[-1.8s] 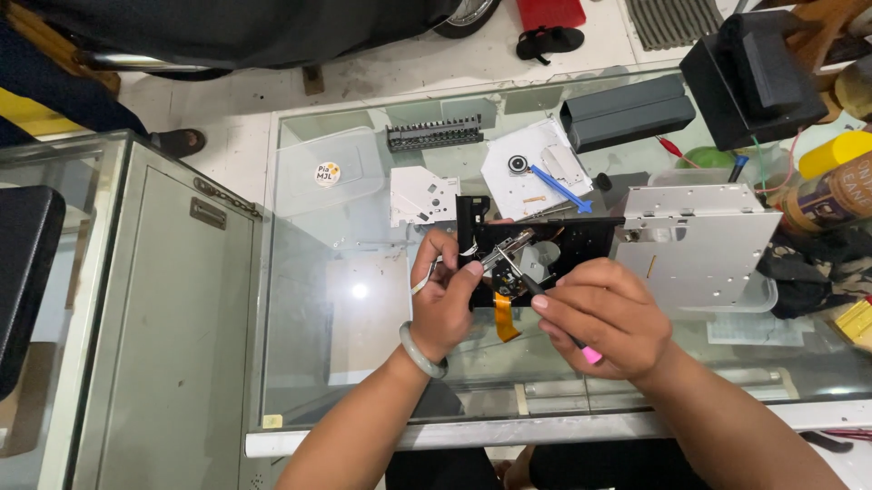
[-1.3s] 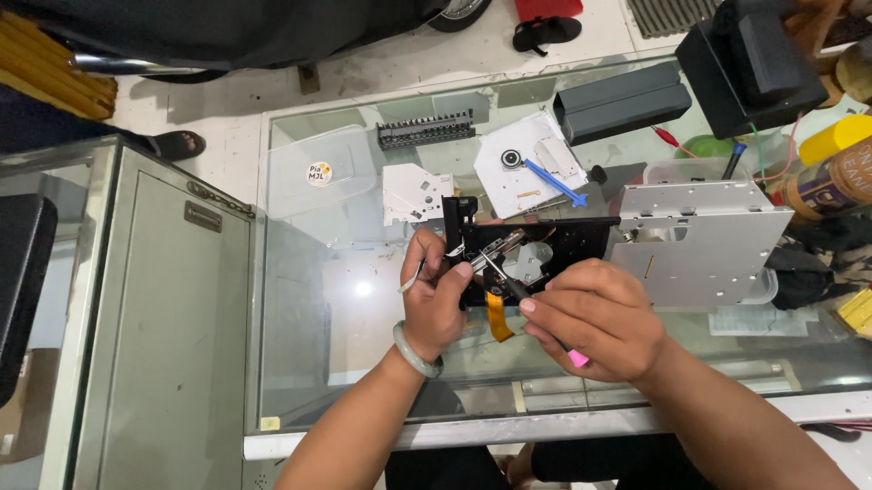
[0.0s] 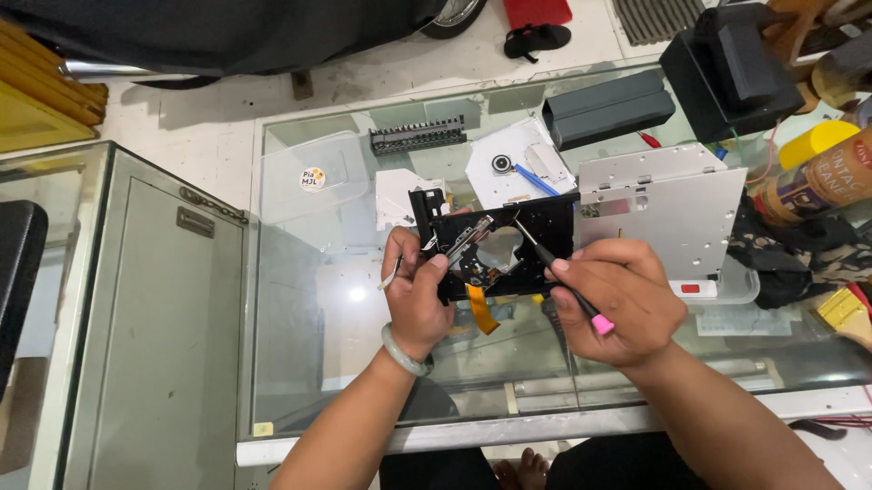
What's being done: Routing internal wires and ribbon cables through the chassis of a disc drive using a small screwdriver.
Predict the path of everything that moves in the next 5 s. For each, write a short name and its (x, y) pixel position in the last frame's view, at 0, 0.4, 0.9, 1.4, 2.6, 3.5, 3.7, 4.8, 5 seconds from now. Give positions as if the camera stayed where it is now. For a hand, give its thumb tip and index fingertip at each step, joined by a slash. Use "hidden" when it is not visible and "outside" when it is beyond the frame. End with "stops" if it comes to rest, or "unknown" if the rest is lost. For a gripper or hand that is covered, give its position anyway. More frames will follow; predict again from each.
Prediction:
black and silver disc drive: (561, 240) (562, 238) (563, 238) (560, 239) (536, 230) (552, 220) (549, 222) (508, 235) (504, 233)
black screwdriver with pink cap: (561, 276) (590, 277) (585, 273) (586, 278) (732, 150) (780, 145) (772, 145) (677, 179) (663, 183)
left hand: (433, 258)/(408, 268) (437, 257)/(410, 269) (435, 260)/(408, 271) (441, 253)/(409, 266) (429, 254)/(403, 260) (418, 261)/(393, 260) (416, 263)/(391, 264) (417, 268)/(394, 264) (417, 261)/(392, 263)
right hand: (556, 289)/(554, 267) (587, 292)/(582, 267) (579, 285)/(576, 263) (583, 290)/(579, 270) (663, 169)/(699, 158) (712, 167)/(752, 152) (711, 172)/(749, 154) (623, 210)/(656, 192) (604, 210)/(642, 193)

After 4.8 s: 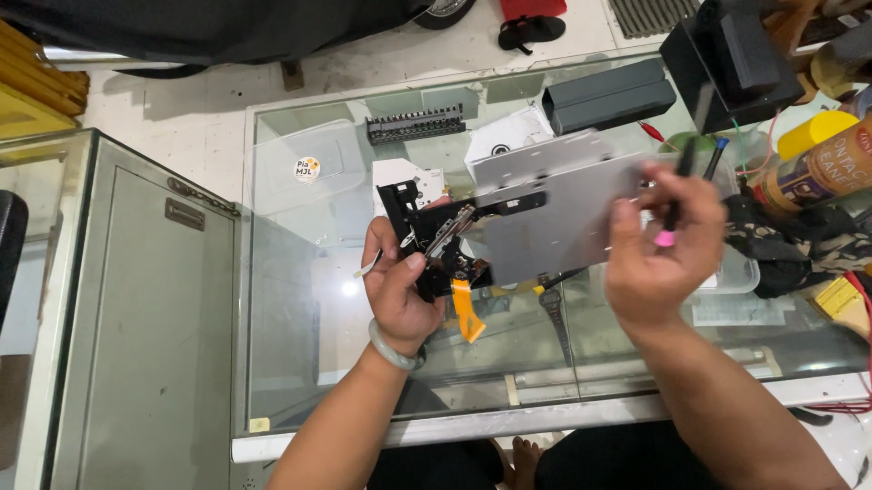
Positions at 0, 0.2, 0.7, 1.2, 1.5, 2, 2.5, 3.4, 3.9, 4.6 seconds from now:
black and silver disc drive: (511, 225) (507, 222) (544, 207) (544, 208) (550, 219) (572, 236) (568, 234) (556, 209) stops
black screwdriver with pink cap: (684, 166) (670, 170) (766, 130) (758, 129) (724, 215) (609, 284) (590, 280) (556, 252) (545, 245) (546, 242)
left hand: (417, 259)/(393, 255) (418, 251)/(392, 253) (412, 252)/(386, 251) (410, 252)/(387, 251) (418, 254)/(396, 253) (434, 274)/(408, 269) (433, 272)/(407, 265) (424, 262)/(402, 265) (419, 259)/(416, 222) (421, 259)/(421, 215)
right hand: (628, 198)/(663, 180) (609, 198)/(648, 180) (704, 159)/(740, 139) (699, 161)/(731, 138) (704, 245)/(714, 216) (614, 305)/(604, 281) (589, 297)/(583, 279) (554, 260)/(550, 248) (543, 254)/(541, 245) (560, 254)/(533, 251)

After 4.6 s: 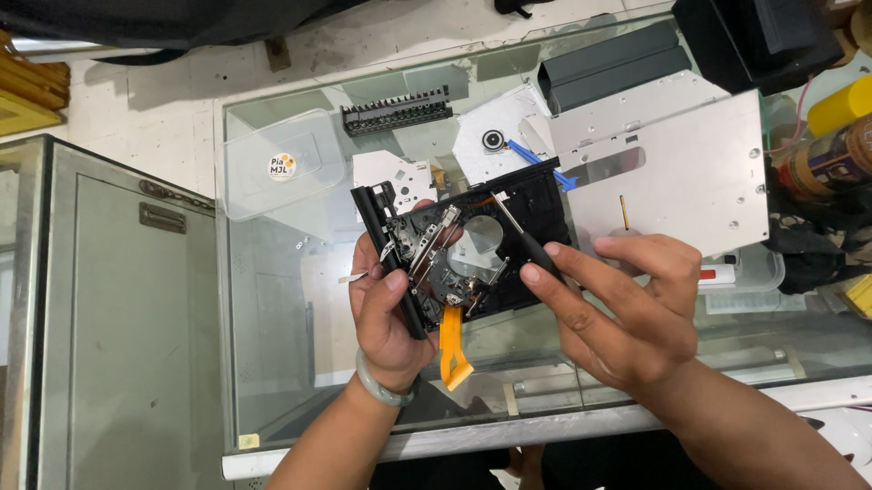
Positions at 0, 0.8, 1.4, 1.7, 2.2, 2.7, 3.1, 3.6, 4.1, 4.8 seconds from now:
black and silver disc drive: (553, 210) (554, 227) (512, 199) (512, 180) (510, 186) (489, 207) (433, 198) (496, 144) (446, 129) (478, 184)
black screwdriver with pink cap: (542, 259) (668, 200) (691, 124) (660, 131) (729, 121) (690, 124) (650, 169) (444, 224) (454, 200) (649, 153)
left hand: (402, 277)/(401, 224) (411, 280)/(386, 277) (394, 234)/(369, 225) (412, 231)/(400, 183) (350, 224)/(350, 205) (332, 211)/(337, 193) (236, 247)/(254, 218) (309, 182)/(319, 161) (252, 192)/(266, 157) (394, 198)/(380, 169)
right hand: (559, 272)/(528, 269) (632, 235)/(641, 192) (640, 144)/(688, 96) (596, 164)/(646, 113) (655, 149)/(715, 111) (653, 155)/(676, 103) (621, 167)/(604, 147) (457, 240)/(454, 226) (455, 209)/(464, 194) (629, 139)/(627, 137)

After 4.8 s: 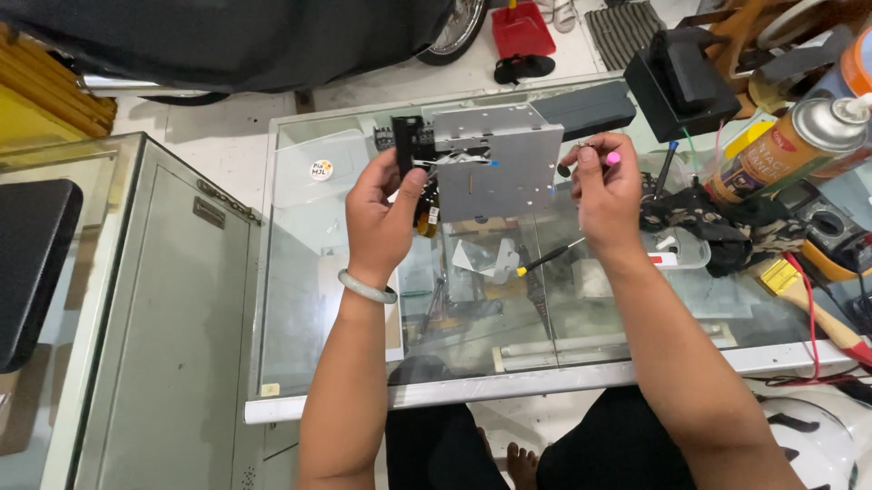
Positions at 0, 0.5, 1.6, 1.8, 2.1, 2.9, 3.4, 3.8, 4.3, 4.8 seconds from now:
black and silver disc drive: (477, 163) (526, 176) (505, 223) (507, 224) (501, 225) (489, 228) (497, 234) (490, 245) stops
black screwdriver with pink cap: (599, 158) (678, 146) (592, 189) (593, 190) (585, 194) (563, 203) (577, 200) (555, 171) (536, 213) (540, 223)
small metal bracket: hidden hidden (539, 185) (539, 186) (532, 192) (512, 203) (517, 198) (511, 173) (492, 193) (494, 193)
left hand: (419, 169)/(410, 150) (423, 164)/(420, 150) (437, 210)/(440, 191) (441, 209)/(444, 179) (434, 191)/(440, 168) (425, 207)/(439, 146) (452, 192)/(453, 148) (451, 193)/(461, 157) (455, 190)/(466, 158) (459, 194)/(467, 158)
right hand: (585, 147)/(584, 147) (671, 131)/(671, 129) (545, 189)/(543, 183) (544, 191)/(542, 183) (538, 194)/(536, 186) (517, 207)/(518, 197) (520, 204)/(525, 191) (515, 172)/(516, 164) (499, 198)/(495, 195) (505, 198)/(497, 196)

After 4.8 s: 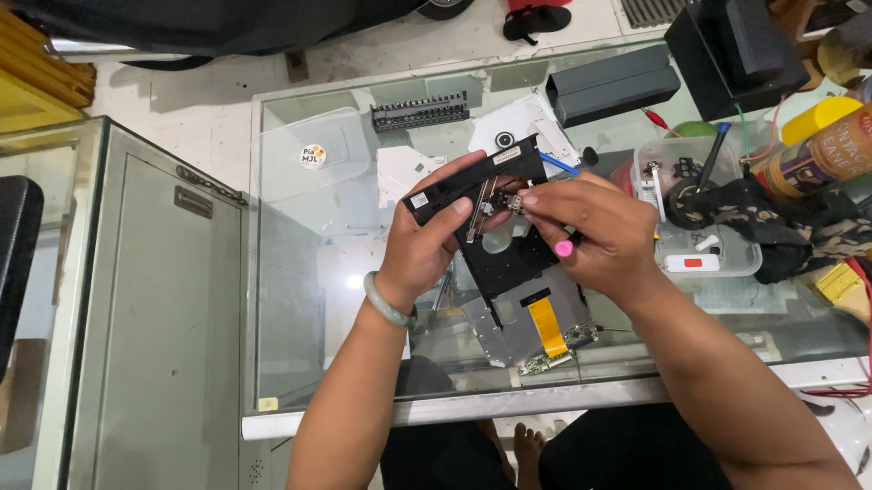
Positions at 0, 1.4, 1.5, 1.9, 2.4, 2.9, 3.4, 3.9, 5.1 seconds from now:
black screwdriver with pink cap: (571, 241) (595, 210) (589, 217) (562, 245) (553, 250) (557, 252) (536, 260) (541, 259) (568, 220)
small metal bracket: (515, 203) (536, 204) (531, 193) (524, 203) (528, 202) (529, 201) (518, 205) (519, 210) (511, 212)
left hand: (472, 202)/(481, 154) (471, 198)/(482, 153) (472, 198)/(480, 154) (487, 203)/(492, 157) (498, 202)/(500, 157) (496, 204)/(496, 158) (495, 203)/(493, 159) (518, 218)/(510, 164) (504, 213)/(486, 173)
right hand: (529, 209)/(519, 207) (538, 210)/(545, 201) (537, 203)/(537, 193) (527, 206)/(527, 200) (531, 206)/(533, 203) (538, 202)/(539, 197) (527, 212)/(526, 209) (526, 216)/(528, 209) (517, 215)/(523, 200)

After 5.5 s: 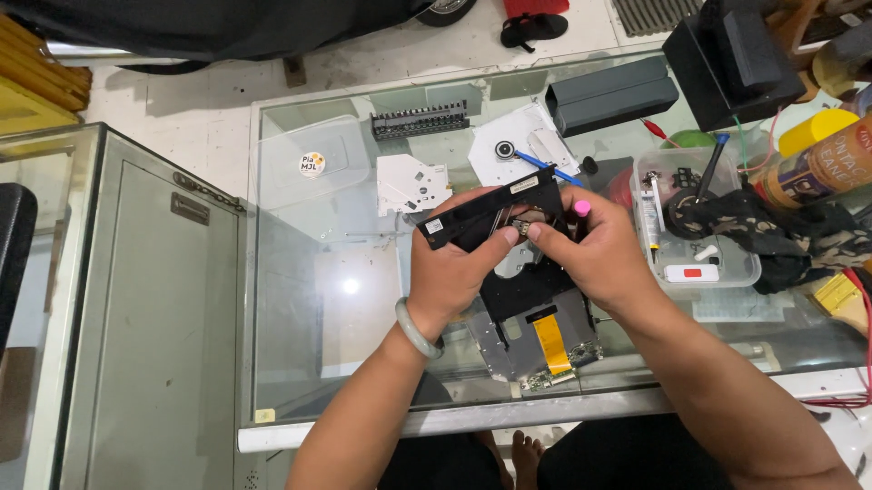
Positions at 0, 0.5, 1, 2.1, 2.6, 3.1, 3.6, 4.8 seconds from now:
black and silver disc drive: (518, 275) (515, 275) (518, 288) (514, 282) (508, 287) (498, 279) (498, 278) (493, 270)
black screwdriver with pink cap: (580, 222) (580, 229) (586, 240) (575, 228) (573, 236) (584, 224) (569, 229) (547, 230)
small metal bracket: (522, 227) (522, 232) (527, 250) (521, 240) (517, 246) (501, 228) (503, 227) hidden
left hand: (513, 230)/(497, 191) (511, 235)/(495, 199) (524, 240)/(510, 225) (511, 237)/(507, 212) (502, 249)/(501, 226) (493, 228)/(491, 207) (497, 218)/(485, 196) (511, 209)/(496, 226)
right hand: (529, 226)/(537, 223) (529, 233)/(542, 231) (536, 248)/(549, 248) (531, 237)/(532, 233) (526, 248)/(529, 244) (553, 223)/(541, 216) (526, 249)/(532, 220) (510, 240)/(505, 221)

